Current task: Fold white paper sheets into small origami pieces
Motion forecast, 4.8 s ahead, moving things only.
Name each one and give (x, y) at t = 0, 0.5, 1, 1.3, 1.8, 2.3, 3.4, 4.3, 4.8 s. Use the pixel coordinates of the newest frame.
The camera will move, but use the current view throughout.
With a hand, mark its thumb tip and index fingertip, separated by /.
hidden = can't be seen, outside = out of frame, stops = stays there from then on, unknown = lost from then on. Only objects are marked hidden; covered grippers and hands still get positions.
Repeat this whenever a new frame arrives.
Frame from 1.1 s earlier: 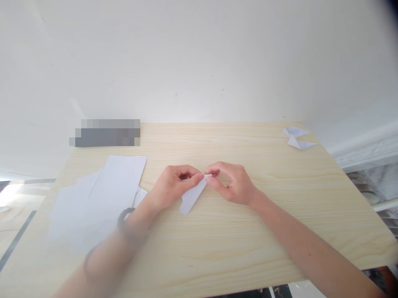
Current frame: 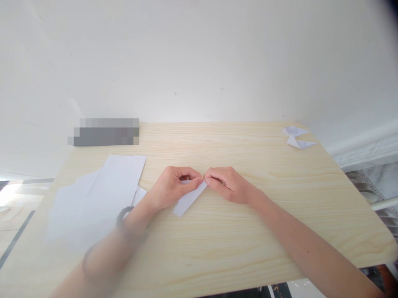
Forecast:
white folded origami paper: (189, 196) (190, 197) (189, 196) (200, 176) (205, 168) (207, 167) (204, 170) (203, 169) (204, 160)
left hand: (202, 180)/(202, 186) (202, 181)/(202, 187) (202, 179)/(202, 186) (198, 170)/(197, 173) (198, 173)/(200, 169) (194, 168)/(195, 167) (197, 173)/(195, 168) (196, 173)/(196, 172) (193, 166)/(189, 158)
right hand: (209, 181)/(212, 190) (208, 182)/(211, 189) (209, 182)/(211, 188) (222, 166)/(221, 172) (215, 169)/(212, 165) (215, 171)/(214, 167) (213, 176)/(211, 172) (212, 175)/(211, 173) (215, 169)/(210, 155)

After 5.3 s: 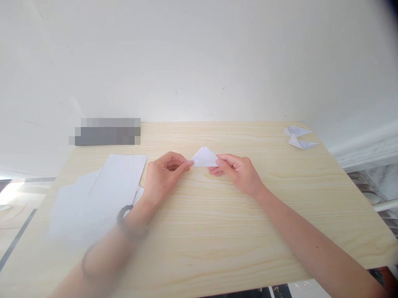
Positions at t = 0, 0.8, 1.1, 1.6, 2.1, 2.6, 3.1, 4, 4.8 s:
white folded origami paper: (204, 158) (205, 161) (204, 163) (204, 158) (205, 162) (204, 163) (205, 168) stops
left hand: (192, 164)/(187, 165) (194, 168)/(193, 166) (194, 169)/(193, 169) (194, 168)/(192, 179) (195, 172)/(190, 189) (195, 173)/(184, 195) (195, 178)/(192, 193) (199, 174)/(188, 189) (199, 177)/(184, 189)
right hand: (219, 163)/(211, 162) (219, 162)/(212, 161) (218, 163)/(211, 161) (220, 161)/(214, 160) (221, 161)/(220, 172) (221, 165)/(223, 178) (222, 171)/(221, 183) (217, 171)/(231, 180) (218, 168)/(232, 179)

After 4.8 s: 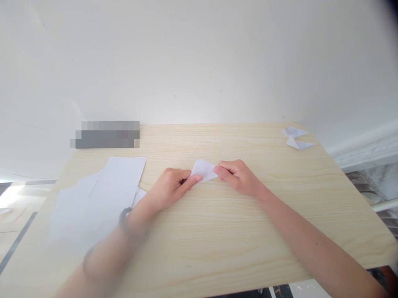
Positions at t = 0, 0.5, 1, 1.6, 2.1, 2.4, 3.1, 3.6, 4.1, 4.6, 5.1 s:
white folded origami paper: (203, 171) (205, 172) (204, 176) (206, 174) (205, 173) (205, 171) (211, 172) (205, 181) (198, 181) stops
left hand: (198, 178)/(183, 190) (202, 186)/(197, 165) (202, 187)/(207, 164) (205, 190)/(204, 167) (203, 187)/(200, 167) (203, 186)/(200, 166) (196, 172)/(200, 165) (199, 169)/(206, 182) (195, 168)/(201, 175) stops
right hand: (216, 169)/(230, 180) (217, 168)/(233, 178) (214, 175)/(231, 181) (211, 185)/(217, 186) (213, 183)/(216, 186) (213, 183)/(216, 186) (214, 173)/(220, 176) (206, 182)/(211, 185) (215, 176)/(204, 177) (212, 176)/(207, 176) (208, 174)/(215, 182)

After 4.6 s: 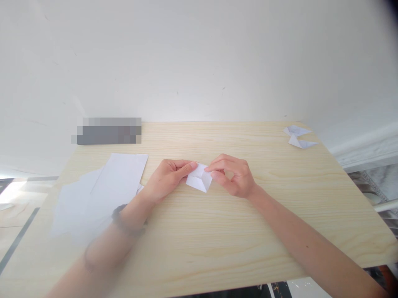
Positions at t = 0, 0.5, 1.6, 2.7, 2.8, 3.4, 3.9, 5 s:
white folded origami paper: (200, 178) (201, 178) (204, 170) (200, 175) (202, 175) (200, 173) stops
left hand: (197, 165)/(203, 172) (197, 167)/(203, 174) (199, 167)/(203, 172) (203, 180)/(201, 166) (203, 180)/(201, 167) (203, 179)/(202, 165) (195, 177)/(189, 171) (200, 180)/(188, 173)
right hand: (214, 173)/(209, 173) (210, 171)/(216, 179) (214, 164)/(220, 177) (215, 173)/(204, 168) (218, 174)/(206, 168) (214, 176)/(205, 170) (208, 177)/(206, 170) (215, 171)/(211, 173)

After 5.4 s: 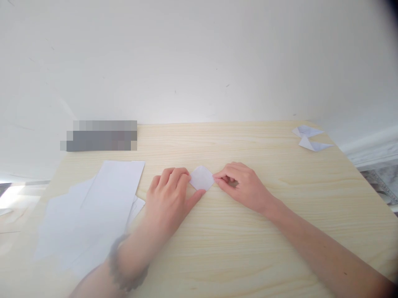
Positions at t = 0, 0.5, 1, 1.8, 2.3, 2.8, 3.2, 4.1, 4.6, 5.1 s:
white folded origami paper: (201, 178) (201, 179) (201, 180) (203, 177) (205, 179) (207, 182) (207, 184) (206, 182) (203, 182) (204, 187)
left hand: (199, 189)/(190, 182) (202, 189)/(198, 171) (203, 189)/(201, 169) (203, 188)/(191, 182) (203, 193)/(201, 179) (198, 188)/(200, 183) (196, 184)/(202, 176) (198, 183)/(200, 171) (197, 180)/(199, 173) (202, 183)/(202, 186)
right hand: (220, 180)/(218, 184) (214, 181)/(207, 177) (214, 179)/(204, 170) (216, 179)/(212, 178) (217, 185)/(212, 177) (219, 181)/(216, 182) (217, 175)/(220, 180) (213, 173)/(220, 175) (210, 179)/(210, 173) (214, 183)/(216, 188)

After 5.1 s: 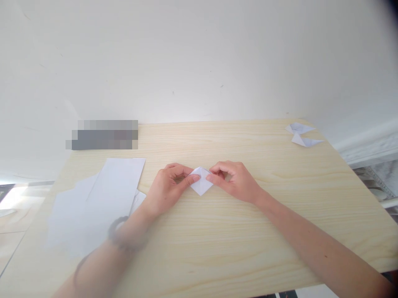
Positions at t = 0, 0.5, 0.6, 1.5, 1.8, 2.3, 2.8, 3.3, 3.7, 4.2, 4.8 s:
white folded origami paper: (201, 181) (201, 187) (201, 189) (202, 188) (203, 183) (204, 180) (199, 186) (202, 185) (206, 171) (203, 175) (203, 181)
left hand: (199, 177)/(199, 180) (200, 185)/(195, 194) (201, 185)/(194, 195) (202, 185)/(202, 192) (200, 179)/(201, 190) (198, 180)/(201, 188) (203, 184)/(204, 184) unknown
right hand: (209, 177)/(212, 182) (209, 183)/(216, 189) (209, 183)/(216, 190) (210, 182)/(217, 190) (211, 179)/(217, 187) (213, 176)/(221, 186) (209, 185)/(213, 189) (210, 181)/(216, 187) (218, 171)/(211, 168) (212, 177)/(212, 179) (214, 175)/(207, 175)

